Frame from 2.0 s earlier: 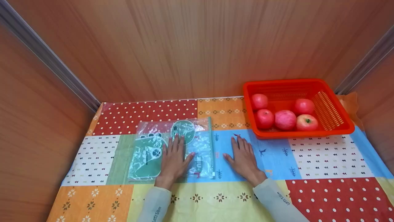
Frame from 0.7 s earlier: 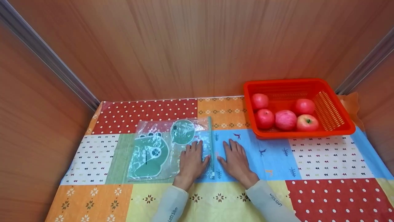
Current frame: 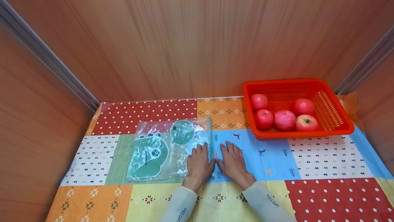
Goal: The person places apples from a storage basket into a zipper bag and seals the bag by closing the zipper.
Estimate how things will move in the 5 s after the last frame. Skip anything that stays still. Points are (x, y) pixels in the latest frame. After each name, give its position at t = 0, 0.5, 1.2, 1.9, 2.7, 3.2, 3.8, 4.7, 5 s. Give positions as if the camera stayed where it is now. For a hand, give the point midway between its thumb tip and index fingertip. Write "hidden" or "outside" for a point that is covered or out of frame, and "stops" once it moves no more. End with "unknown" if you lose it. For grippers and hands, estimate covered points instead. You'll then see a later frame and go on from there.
clear zipper bag with green cartoon print: (172, 150) (172, 150) (175, 149) (177, 147) (181, 144) stops
left hand: (208, 151) (207, 150) (206, 153) (204, 152) (199, 147) (204, 149) stops
right hand: (216, 152) (215, 152) (212, 150) (214, 150) (218, 150) (219, 148) (230, 138) (252, 125) (259, 120)

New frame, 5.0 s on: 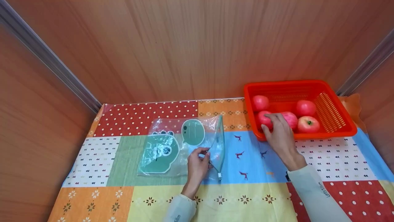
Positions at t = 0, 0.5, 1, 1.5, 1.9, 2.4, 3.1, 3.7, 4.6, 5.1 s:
red apple: (265, 119) (265, 119) (265, 119) (265, 119) (264, 120) (263, 120) (263, 119) (263, 116) (259, 113) (248, 117)
right hand: (261, 121) (264, 118) (263, 119) (261, 121) (262, 121) (261, 121) (262, 121) (261, 117) (259, 114) (247, 118)

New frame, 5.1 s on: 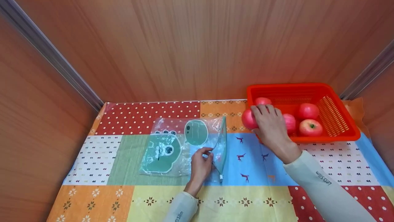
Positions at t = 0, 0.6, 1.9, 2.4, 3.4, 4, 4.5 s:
red apple: (251, 119) (240, 128) (224, 146) (220, 148) (217, 150) stops
right hand: (250, 120) (238, 131) (220, 149) (217, 149) (213, 151) (213, 151) (224, 144)

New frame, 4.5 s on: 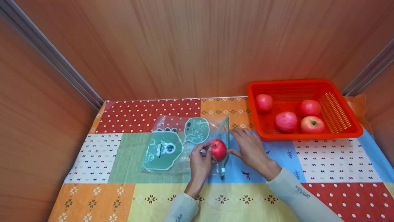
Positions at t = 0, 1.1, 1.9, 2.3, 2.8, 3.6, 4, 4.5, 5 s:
pink streaked apple: (286, 121) (286, 121) (286, 121) (284, 122) (284, 122) (282, 120) (278, 115) (273, 111) (264, 110)
right hand: (225, 142) (267, 120) (284, 118) (284, 119) (284, 120) (279, 120) (276, 115) (271, 113) (262, 112)

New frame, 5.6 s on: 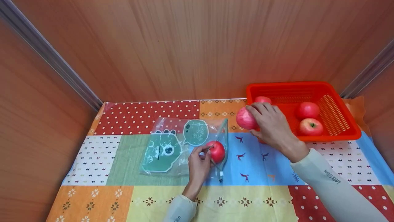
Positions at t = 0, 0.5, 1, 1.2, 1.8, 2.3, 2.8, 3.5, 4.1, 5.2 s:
pink streaked apple: (247, 118) (238, 128) (232, 136) (232, 138) (230, 141) (229, 141) (227, 141) (224, 141) (220, 142) (213, 137)
right hand: (246, 121) (236, 132) (230, 139) (229, 141) (227, 143) (225, 143) (223, 142) (221, 142) (217, 143) (214, 138)

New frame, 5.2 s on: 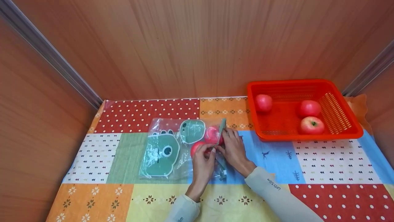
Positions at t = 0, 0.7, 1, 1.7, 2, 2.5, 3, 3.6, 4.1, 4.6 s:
right hand: (215, 136) (218, 138) (223, 139) (249, 126) (267, 120) (297, 118) (309, 124) (308, 129) stops

